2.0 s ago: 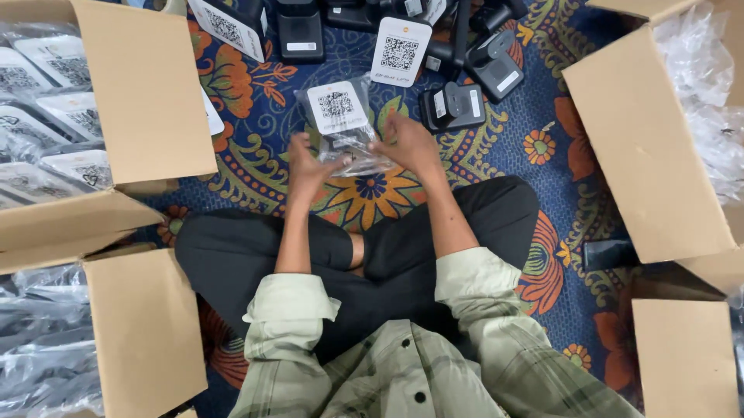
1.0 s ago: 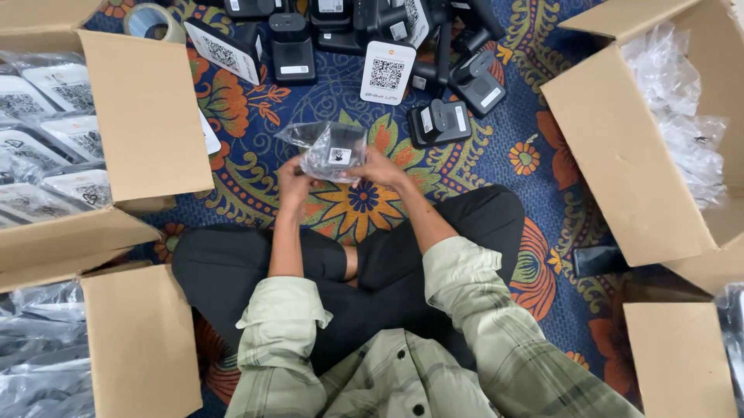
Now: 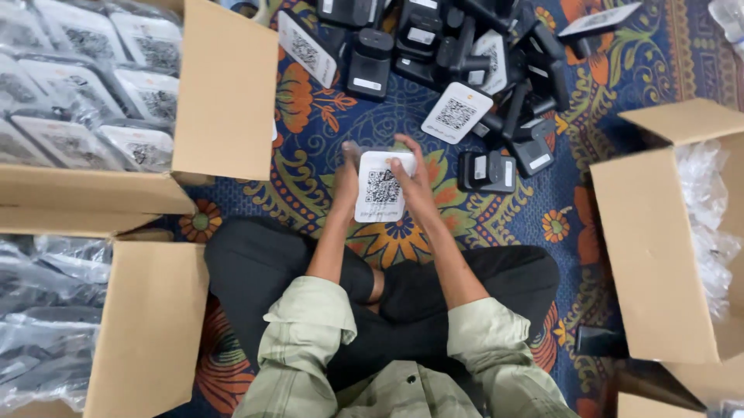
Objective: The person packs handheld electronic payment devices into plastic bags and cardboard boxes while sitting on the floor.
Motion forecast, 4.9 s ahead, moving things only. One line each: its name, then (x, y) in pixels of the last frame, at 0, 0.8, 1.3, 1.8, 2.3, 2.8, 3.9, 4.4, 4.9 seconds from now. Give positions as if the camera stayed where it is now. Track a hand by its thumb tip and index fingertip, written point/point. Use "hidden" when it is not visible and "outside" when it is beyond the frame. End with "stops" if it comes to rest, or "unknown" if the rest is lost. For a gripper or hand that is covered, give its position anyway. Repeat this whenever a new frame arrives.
QR payment device in clear plastic bag: (380, 186) outside outside outside outside hidden hidden hidden hidden
black payment device with white QR face: (456, 113) (456, 113) (456, 113) (456, 113) (456, 113) (481, 121) (561, 157) (606, 209) (638, 246)
left hand: (350, 143)/(375, 154) outside outside outside outside (442, 105)/(435, 87) (583, 139)/(589, 145) unknown
right hand: (398, 157)/(395, 140) outside unknown

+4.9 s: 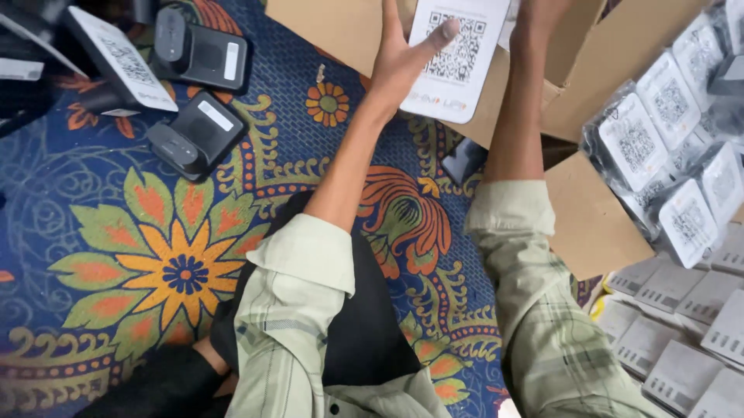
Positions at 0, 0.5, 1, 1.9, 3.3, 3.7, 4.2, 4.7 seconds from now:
black payment device with white QR face: (453, 52) (231, 215) (103, 368) (117, 350) (126, 262) (140, 205) (187, 234) (198, 254)
clear plastic bag: hidden (202, 123) (66, 274) (18, 216) (142, 234) (128, 243) (149, 191) (63, 240)
left hand: (449, 33)/outside (196, 241)/(216, 168) (63, 412)/(66, 345) (37, 410)/(94, 316) (96, 281)/(111, 253) (89, 272)/(130, 243) (117, 281)/(125, 261) (103, 280)/(79, 271)
right hand: outside (241, 151)/(220, 53) (100, 237)/(76, 216) (37, 154)/(30, 144) (133, 217)/(148, 208) (159, 214)/(167, 202) (196, 225)/(211, 230) (200, 233)/(214, 240)

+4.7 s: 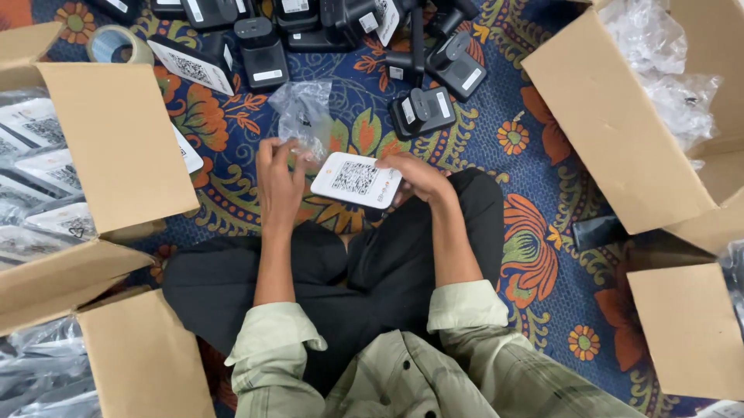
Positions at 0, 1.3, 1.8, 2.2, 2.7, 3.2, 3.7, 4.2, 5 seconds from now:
black payment device with white QR face: (356, 180) (349, 182) (360, 156) (360, 150) (356, 137) (325, 127) (308, 119) (303, 129) (271, 86)
clear plastic bag: (302, 116) (321, 105) (326, 101) (317, 101) (315, 112) (295, 94) (277, 89) (278, 98) (254, 83)
left hand: (303, 158)/(295, 143) (300, 163)/(310, 147) (296, 171)/(311, 146) (299, 168)/(311, 144) (325, 189)/(337, 179) (345, 179)/(340, 168) (333, 159)/(322, 149) (306, 144)/(308, 139) (291, 106)/(269, 98)
right hand: (380, 161)/(376, 174) (376, 163)/(369, 175) (387, 151)/(380, 161) (385, 149)/(379, 158) (381, 134)/(369, 146) (356, 128)/(353, 121) (343, 118)/(344, 101) (333, 131)/(341, 122) (306, 101)/(297, 97)

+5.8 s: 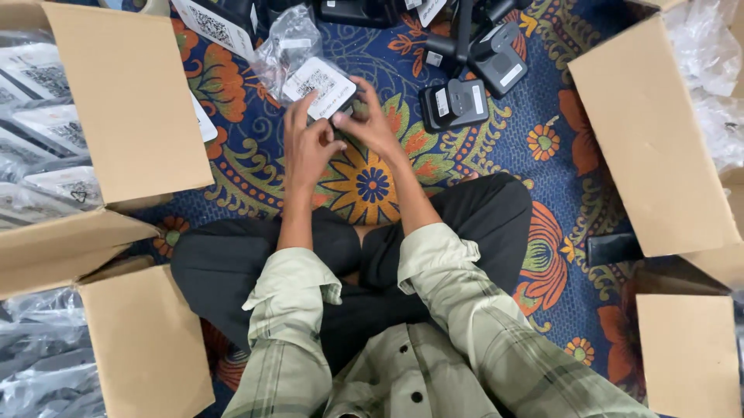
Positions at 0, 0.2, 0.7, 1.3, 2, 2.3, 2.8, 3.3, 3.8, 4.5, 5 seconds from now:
black payment device with white QR face: (319, 89) (313, 92) (313, 93) (348, 134) (359, 104) (332, 111) (334, 111) (339, 106) (329, 139) (64, 174) outside
clear plastic bag: (293, 60) (284, 65) (295, 63) (347, 134) (358, 104) (345, 138) (337, 134) (339, 112) (324, 130) (54, 166) outside
left hand: (343, 145)/(322, 139) (336, 141)/(321, 136) (332, 137)/(312, 124) (316, 110)/(298, 133) (329, 114)/(327, 114) (329, 156)/(310, 149) (343, 159)/(325, 126) (336, 157)/(330, 126) (294, 134)/(309, 120) (3, 149)/outside outside
right hand: (338, 117)/(355, 77) (331, 129)/(343, 64) (342, 113)/(350, 89) (377, 95)/(381, 78) (406, 122)/(404, 109) (398, 173)/(394, 169) (353, 154)/(354, 124) (362, 143)/(355, 118) (354, 133)/(349, 110) (83, 160)/(56, 95) unknown

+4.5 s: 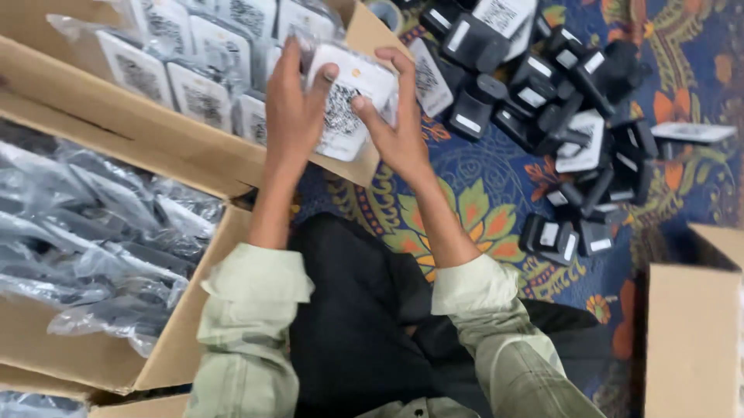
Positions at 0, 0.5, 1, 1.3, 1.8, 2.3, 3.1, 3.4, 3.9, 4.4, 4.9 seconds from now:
black payment device with white QR face: (346, 102) (103, 1) outside outside hidden hidden hidden hidden hidden hidden hidden
clear plastic bag: (346, 93) (105, 5) outside outside hidden hidden hidden hidden hidden hidden hidden
black payment device with white QR face: (474, 107) (474, 107) (474, 107) (474, 107) (474, 107) (495, 114) (503, 133) (516, 174) (567, 262) outside outside
left hand: (335, 62)/(309, 41) outside outside outside (519, 134)/(516, 101) (492, 131)/(471, 114) (485, 135)/(459, 131) (503, 169)/(485, 165) (559, 245)/(540, 208) outside outside

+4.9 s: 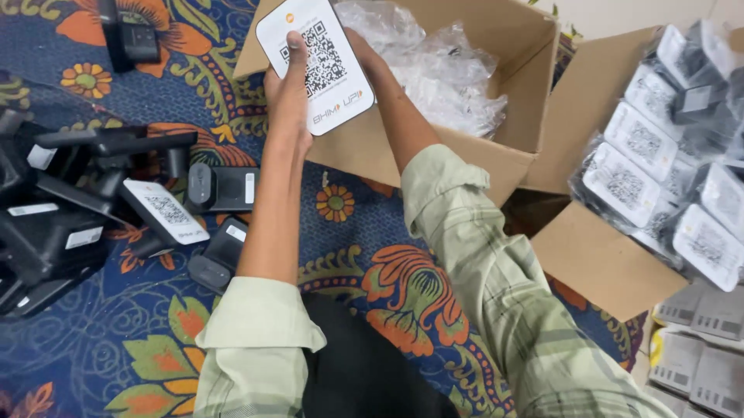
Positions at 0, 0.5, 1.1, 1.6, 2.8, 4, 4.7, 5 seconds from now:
black payment device with white QR face: (315, 64) (232, 270) (151, 386) outside (181, 375) (201, 369) (220, 377) (184, 387)
clear plastic bag: hidden (247, 184) (78, 345) (98, 379) outside (70, 398) (58, 385) (71, 375)
left hand: (290, 40)/(304, 39) (217, 278)/(207, 206) (137, 390)/(123, 369) outside/(93, 400) outside/(85, 411) (124, 412)/(144, 407) outside/(117, 392) outside/(132, 391)
right hand: (327, 37)/(318, 37) (271, 190)/(259, 171) (117, 346)/(93, 318) (127, 370)/(106, 340) (167, 355)/(185, 359) (178, 359)/(215, 351) (217, 380)/(223, 350) (173, 381)/(187, 367)

